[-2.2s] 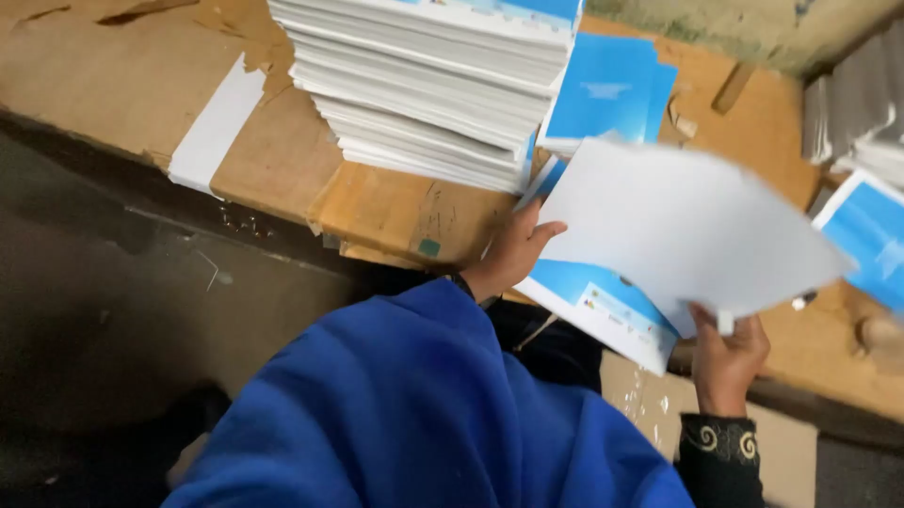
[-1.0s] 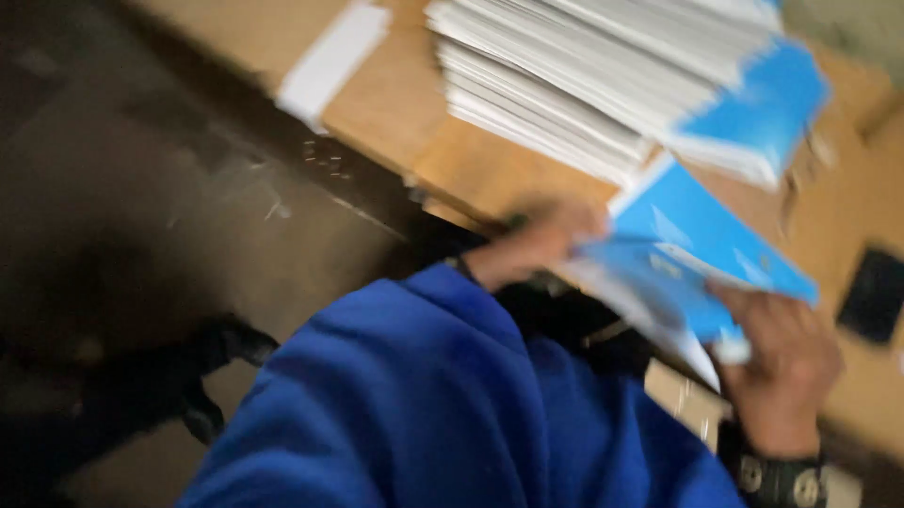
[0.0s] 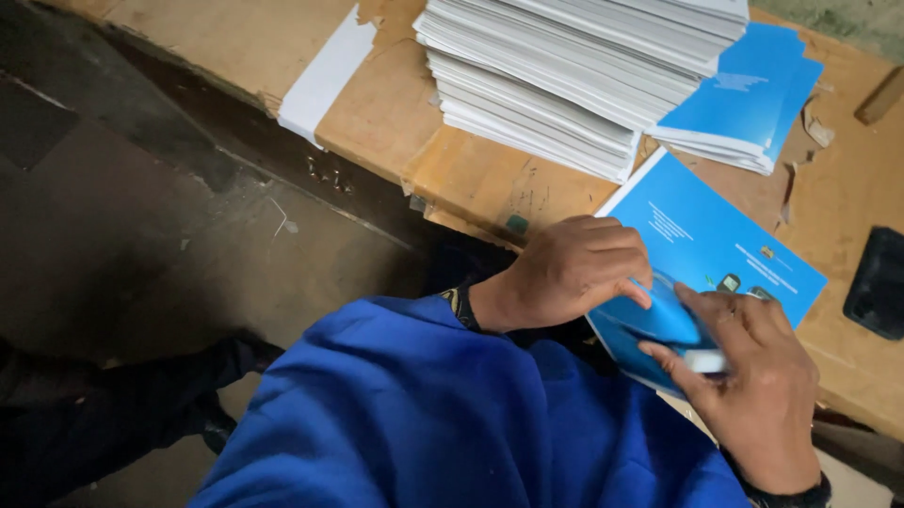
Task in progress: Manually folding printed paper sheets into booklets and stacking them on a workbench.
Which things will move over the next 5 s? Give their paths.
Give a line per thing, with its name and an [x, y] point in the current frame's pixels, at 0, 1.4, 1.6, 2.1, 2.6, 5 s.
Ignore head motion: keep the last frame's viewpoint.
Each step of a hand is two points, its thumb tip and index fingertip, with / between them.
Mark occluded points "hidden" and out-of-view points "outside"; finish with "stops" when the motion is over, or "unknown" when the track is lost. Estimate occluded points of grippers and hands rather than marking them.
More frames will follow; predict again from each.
blue printed booklet: [653, 327] [703, 252] [675, 243] [684, 241] [678, 248] hidden
small white folding tool: [705, 361] [791, 246] [731, 231] [752, 246] [741, 277] hidden
left hand: [653, 278]/[637, 289] [703, 182]/[706, 177] [672, 164]/[670, 179] [683, 281]/[700, 209] [668, 294]/[696, 217] unknown
right hand: [646, 345]/[680, 285] [745, 234]/[783, 215] [708, 221]/[746, 214] [719, 243]/[752, 229] [751, 291]/[748, 267] unknown

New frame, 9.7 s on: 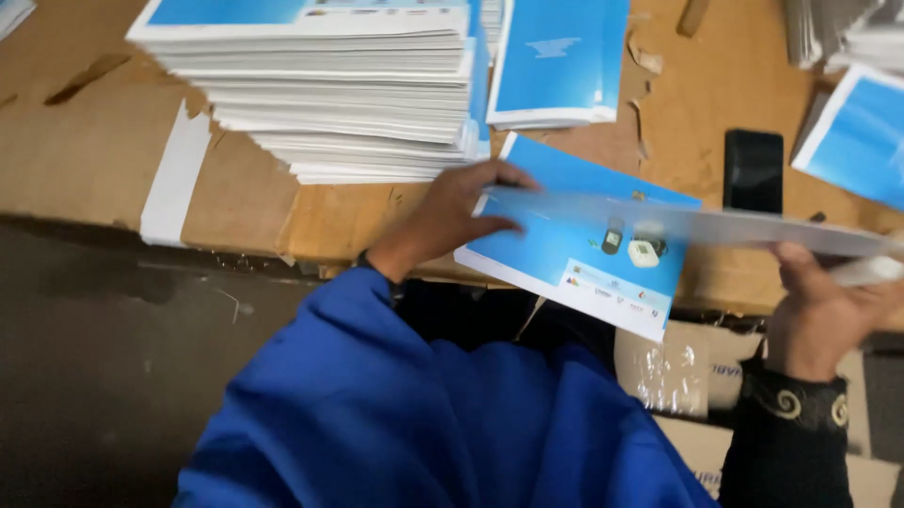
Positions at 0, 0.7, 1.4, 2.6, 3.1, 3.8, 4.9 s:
blue printed booklet: [692, 223] [659, 200] [578, 249] [570, 341] [600, 310] [571, 230] [580, 227]
small white folding tool: [869, 271] [737, 275] [652, 330] [630, 370] [726, 327] [629, 213] [619, 226]
left hand: [527, 224]/[531, 191] [525, 207]/[523, 195] [539, 241]/[549, 215] [560, 289]/[549, 297] [523, 248]/[531, 244] [530, 162]/[531, 171] [583, 272]/[572, 197]
right hand: [781, 241]/[826, 242] [702, 264]/[707, 266] [655, 315]/[614, 266] [593, 340]/[606, 307] [649, 313]/[666, 302] [595, 220]/[632, 208] [626, 226]/[622, 223]

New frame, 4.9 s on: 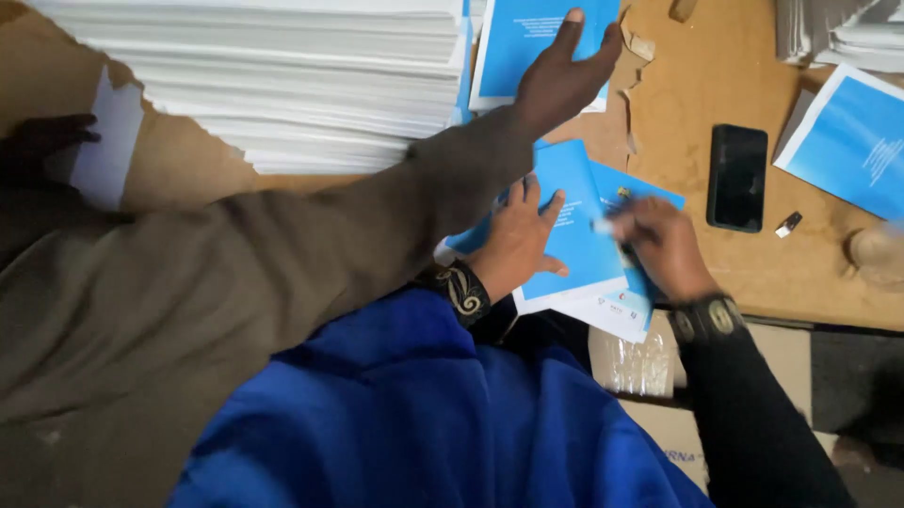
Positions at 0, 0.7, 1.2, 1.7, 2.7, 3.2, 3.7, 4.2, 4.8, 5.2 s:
blue printed booklet: [565, 226] [561, 241] [563, 228] [552, 234] [557, 187] [555, 222] [541, 221] [560, 230] [559, 229] [551, 225]
small white folding tool: [605, 226] [670, 21] [602, 31] [606, 21] [603, 163] [374, 66] [421, 155] [633, 265] [597, 203] [601, 258]
left hand: [566, 273]/[559, 193] [565, 278]/[558, 195] [567, 280]/[555, 192] [568, 284]/[559, 193] [584, 239]/[580, 183] [585, 269]/[564, 199] [580, 270]/[560, 193] [580, 265]/[571, 185] [572, 272]/[564, 189] [571, 271]/[560, 192]
right hand: [612, 226]/[609, 223] [633, 29]/[646, 39] [571, 56]/[608, 43] [553, 42]/[586, 29] [596, 160]/[597, 163] [411, 92]/[354, 4] [427, 157]/[413, 77] [638, 277]/[639, 256] [614, 205]/[604, 204] [611, 250]/[602, 253]

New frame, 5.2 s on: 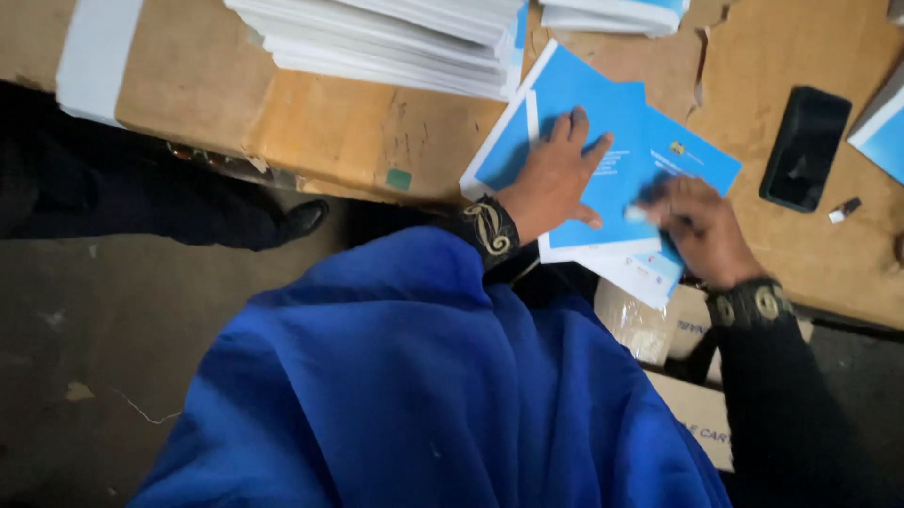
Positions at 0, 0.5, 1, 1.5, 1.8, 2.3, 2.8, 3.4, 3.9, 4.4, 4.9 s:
blue printed booklet: [593, 169] [594, 174] [590, 177] [619, 156] outside outside stops
small white folding tool: [638, 213] [641, 180] [677, 118] [718, 232] outside [732, 200] [709, 294] [693, 292] [713, 310] [703, 309] [662, 313]
thin stack of unfolded blue printed sheets: [671, 162] [671, 162] [671, 162] [671, 162] [599, 180] [602, 188] [612, 184] [612, 179] [622, 183] [621, 183] [630, 210]
left hand: [601, 224]/[608, 135] [602, 223]/[606, 133] [599, 226]/[601, 137] [575, 195]/[567, 113] [522, 198]/[516, 131] [425, 169]/[424, 112] outside [578, 270]/[612, 233] [608, 272]/[617, 233] [661, 237]/[661, 218] [725, 228]/[675, 216]
right hand: [651, 207]/[641, 208] [648, 180]/[644, 175] [682, 131]/[686, 126] [667, 218]/[700, 212] outside [688, 197]/[705, 191] [674, 266]/[691, 252] [639, 305]/[692, 271] [664, 296]/[694, 299] [686, 283]/[688, 305] [651, 295]/[654, 295]

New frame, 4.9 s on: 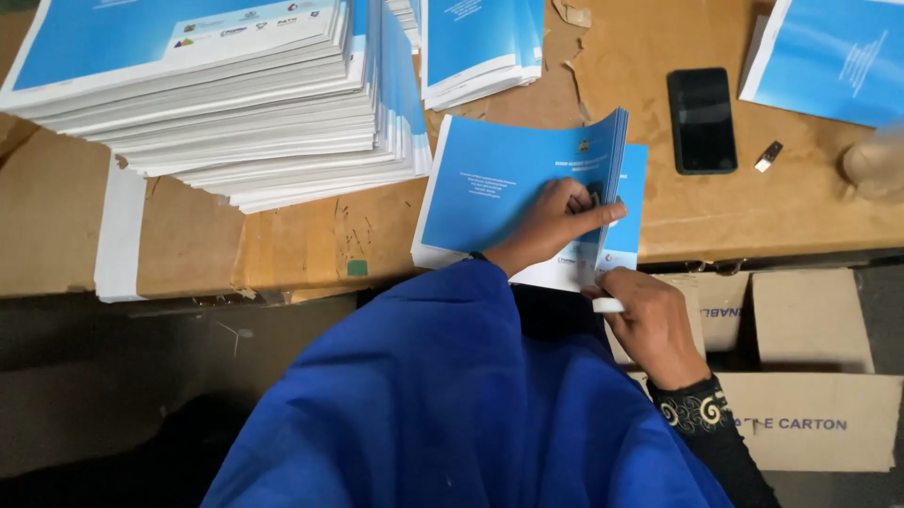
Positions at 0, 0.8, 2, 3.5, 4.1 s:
blue printed booklet: [523, 198] [534, 199] [609, 166] [510, 271] [503, 320]
small white folding tool: [609, 305] [638, 301] [740, 216] [596, 294] [568, 331]
left hand: [622, 212]/[591, 215] [609, 202]/[590, 202] [466, 183]/[446, 143] [476, 312]/[471, 238] [477, 292]/[467, 298]
right hand: [592, 292]/[595, 291] [611, 285]/[620, 288] [671, 199]/[705, 185] [612, 276]/[573, 243] [524, 318]/[537, 279]

